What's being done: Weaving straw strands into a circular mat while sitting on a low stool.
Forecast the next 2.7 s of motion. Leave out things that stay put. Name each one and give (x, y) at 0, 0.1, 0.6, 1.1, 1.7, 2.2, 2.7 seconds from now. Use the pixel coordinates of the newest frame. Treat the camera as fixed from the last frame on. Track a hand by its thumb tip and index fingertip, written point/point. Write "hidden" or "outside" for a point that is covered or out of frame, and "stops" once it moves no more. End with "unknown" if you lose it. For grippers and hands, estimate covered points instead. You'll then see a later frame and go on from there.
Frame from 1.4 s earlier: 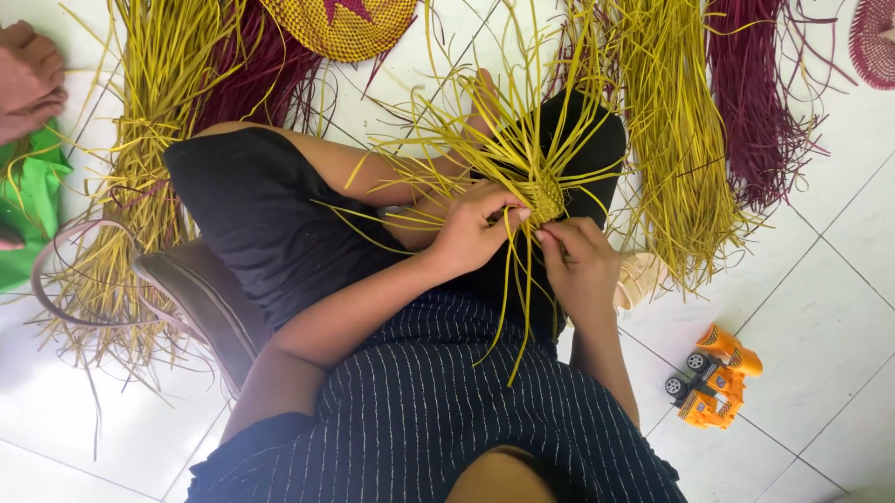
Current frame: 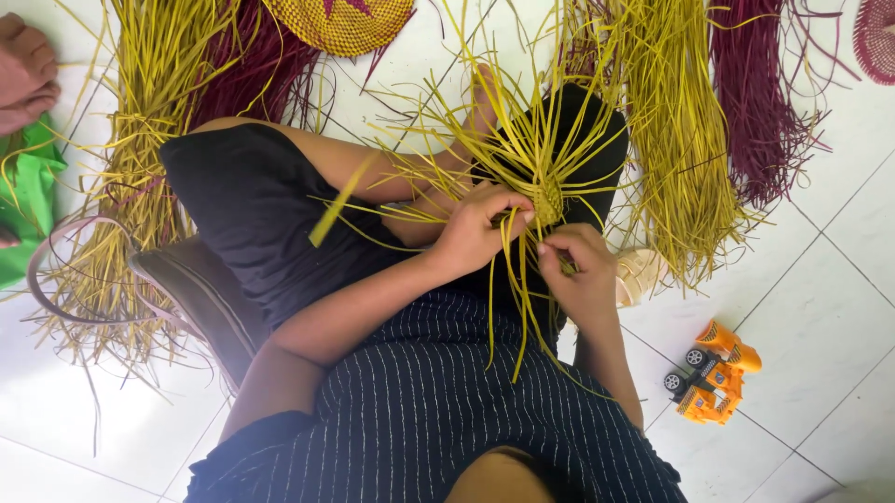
left hand: (530, 212)/(532, 207) (531, 215)/(536, 211) (535, 211)/(531, 208) (532, 205)/(528, 202) (489, 166)/(485, 191) (544, 211)/(535, 203) (533, 212)/(531, 210)
right hand: (540, 240)/(540, 242) (535, 248)/(535, 245) (509, 270)/(498, 261) (603, 292)/(600, 276) (522, 238)/(531, 241) (526, 229)/(532, 236) (549, 210)/(536, 203)

